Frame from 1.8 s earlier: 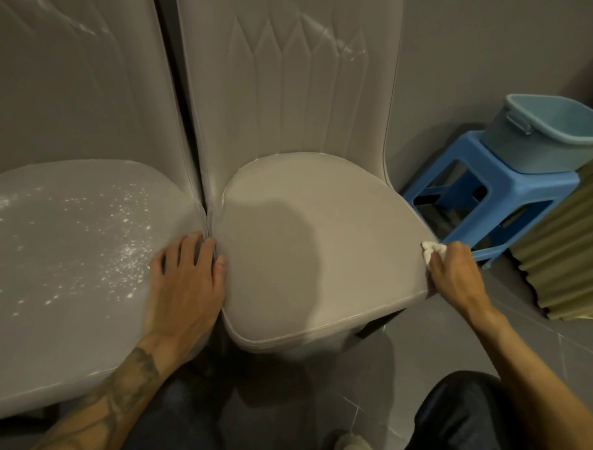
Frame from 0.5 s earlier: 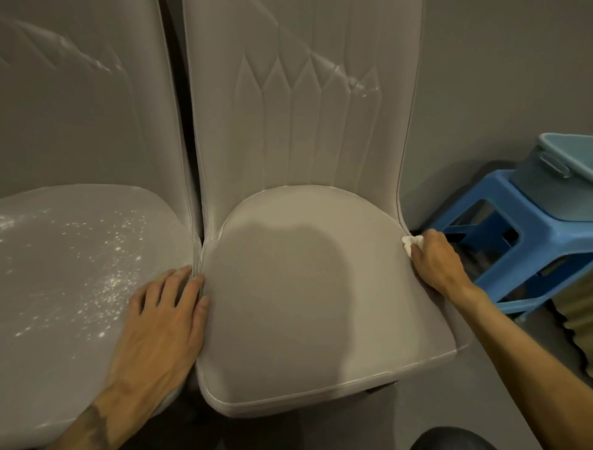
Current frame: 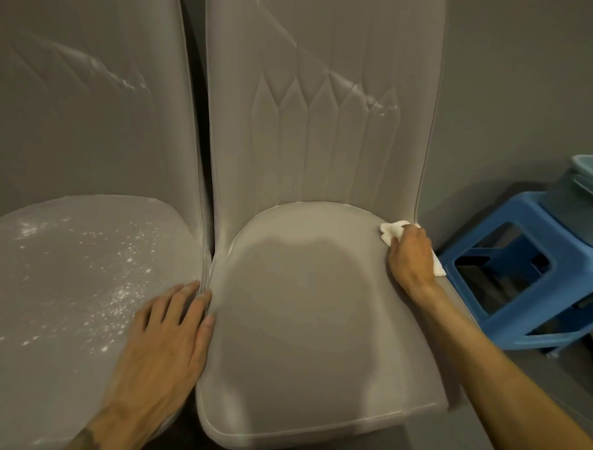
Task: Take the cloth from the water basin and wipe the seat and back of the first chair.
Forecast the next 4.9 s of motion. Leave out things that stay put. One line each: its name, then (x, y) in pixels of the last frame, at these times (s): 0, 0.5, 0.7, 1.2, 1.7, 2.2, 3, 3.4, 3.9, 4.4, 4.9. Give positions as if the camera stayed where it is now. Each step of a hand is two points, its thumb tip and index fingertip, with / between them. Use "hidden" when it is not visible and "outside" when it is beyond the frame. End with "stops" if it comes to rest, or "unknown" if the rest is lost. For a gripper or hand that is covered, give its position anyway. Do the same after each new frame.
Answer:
white cloth: (404, 235) (411, 235) (380, 214) (373, 208) (358, 205) (328, 202) (278, 217) (267, 232) (260, 252) (271, 236) (268, 213)
left hand: (206, 320)/(200, 301) (203, 319)/(201, 297) (204, 319)/(202, 297) (206, 318)/(204, 296) (207, 318)/(204, 297) (210, 317)/(206, 296) (205, 316)/(206, 298) (207, 317)/(203, 303) (205, 318)/(206, 300) (207, 317)/(206, 302) (222, 259)/(218, 250)
right hand: (401, 239)/(399, 235) (386, 233)/(384, 231) (352, 208)/(357, 218) (351, 208)/(355, 208) (338, 203)/(334, 203) (307, 205)/(304, 207) (251, 224)/(249, 231) (245, 243)/(242, 252) (236, 268)/(230, 270) (245, 251)/(238, 254) (253, 212)/(245, 206)

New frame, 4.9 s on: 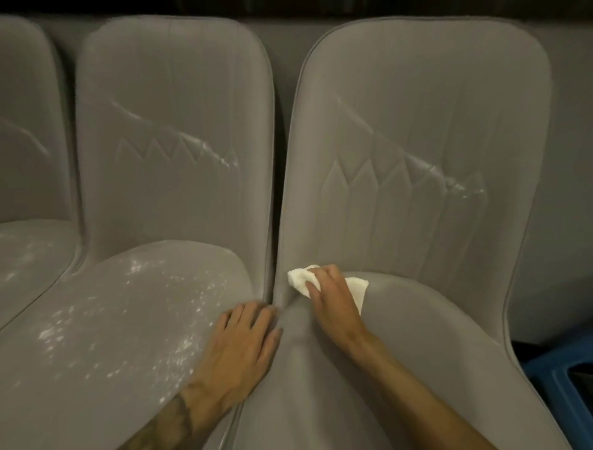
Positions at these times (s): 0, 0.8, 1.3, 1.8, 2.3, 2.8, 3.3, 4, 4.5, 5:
white cloth: (326, 285) (474, 129) (472, 115) (467, 153) (471, 157) (483, 124) (487, 92) (450, 220) (445, 247) (435, 245)
left hand: (275, 328)/(273, 316) (324, 148)/(312, 121) stops
right hand: (312, 282)/(305, 274) (509, 82)/(518, 72) (498, 64)/(515, 63) (482, 111)/(499, 111) (483, 118)/(498, 113) (497, 74)/(516, 73) (506, 34)/(525, 34) (453, 188)/(460, 181) (447, 214)/(448, 209) (444, 219)/(440, 210)

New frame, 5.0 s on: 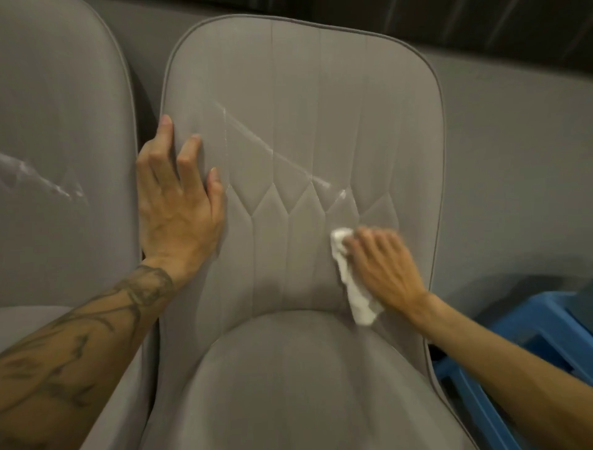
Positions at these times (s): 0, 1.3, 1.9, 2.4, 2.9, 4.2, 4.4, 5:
white cloth: (354, 277) (335, 168) (331, 116) (312, 188) (308, 266) (280, 206) (289, 149) (272, 125)
right hand: (360, 247)/(355, 237) (341, 127)/(350, 121) (349, 75)/(363, 73) (322, 157)/(330, 143) (311, 239)/(307, 226) (287, 174)/(294, 159) (297, 112)/(305, 101) (284, 78)/(299, 71)

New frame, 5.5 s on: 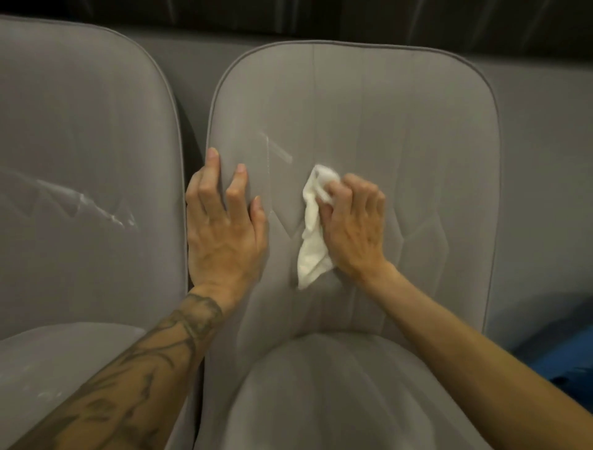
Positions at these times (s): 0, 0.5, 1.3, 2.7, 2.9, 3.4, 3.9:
white cloth: (316, 227) (307, 286) (293, 129) (281, 288) (272, 332) (229, 178) (215, 278)
left hand: (252, 199)/(236, 168) (251, 200)/(236, 167) (250, 200)/(235, 170) (245, 199)/(234, 169) (246, 201)/(235, 170) (203, 200)/(183, 157) (172, 216)/(175, 173)
right hand: (326, 197)/(334, 182) (314, 259)/(314, 247) (304, 76)/(319, 72) (286, 255)/(287, 243) (275, 309)/(272, 297) (226, 121)/(238, 113) (206, 233)/(213, 221)

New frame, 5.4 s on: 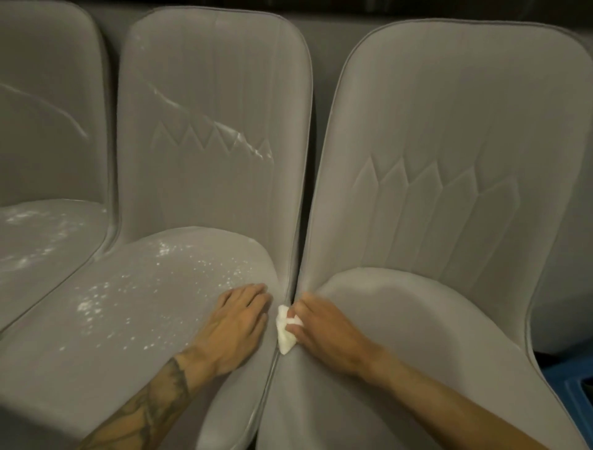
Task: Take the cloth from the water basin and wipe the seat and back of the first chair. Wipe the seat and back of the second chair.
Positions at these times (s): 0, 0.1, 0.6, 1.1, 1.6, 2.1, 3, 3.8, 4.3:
white cloth: (288, 328) (308, 304) (290, 343) (241, 356) (241, 317) (249, 292) (232, 258) (238, 261) (218, 252)
left hand: (260, 315)/(265, 301) (255, 321)/(259, 307) (240, 330)/(243, 317) (216, 318)/(232, 301) (139, 289)/(158, 280) (123, 255)/(135, 259) stops
right hand: (287, 320)/(295, 316) (309, 296)/(315, 298) (290, 327)/(297, 327) (253, 341)/(260, 337) (249, 314)/(262, 315) (258, 302)/(262, 296) (239, 265)/(243, 261) (243, 255)/(256, 256) (222, 251)/(233, 249)

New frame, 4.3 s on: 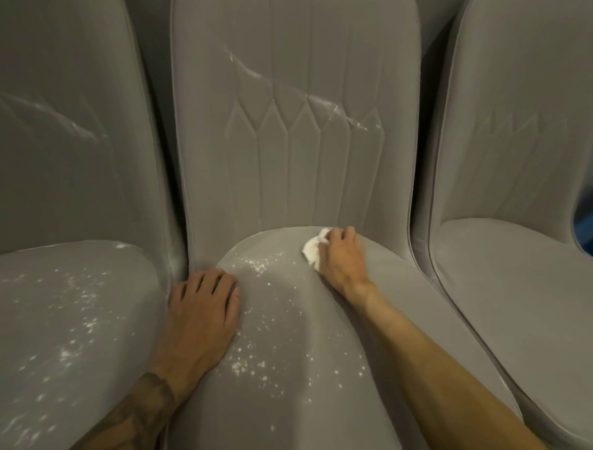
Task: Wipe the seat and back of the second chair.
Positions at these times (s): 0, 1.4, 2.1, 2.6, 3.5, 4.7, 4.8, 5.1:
white cloth: (317, 249) (328, 282) (343, 288) (354, 307) (382, 334) (382, 378) (403, 347) (385, 378)
right hand: (325, 246)/(332, 241) (332, 276)/(335, 271) (347, 282)/(353, 277) (359, 299)/(361, 293) (384, 326)/(385, 321) (385, 369)/(382, 357) (409, 338)/(408, 329) (389, 369)/(389, 358)

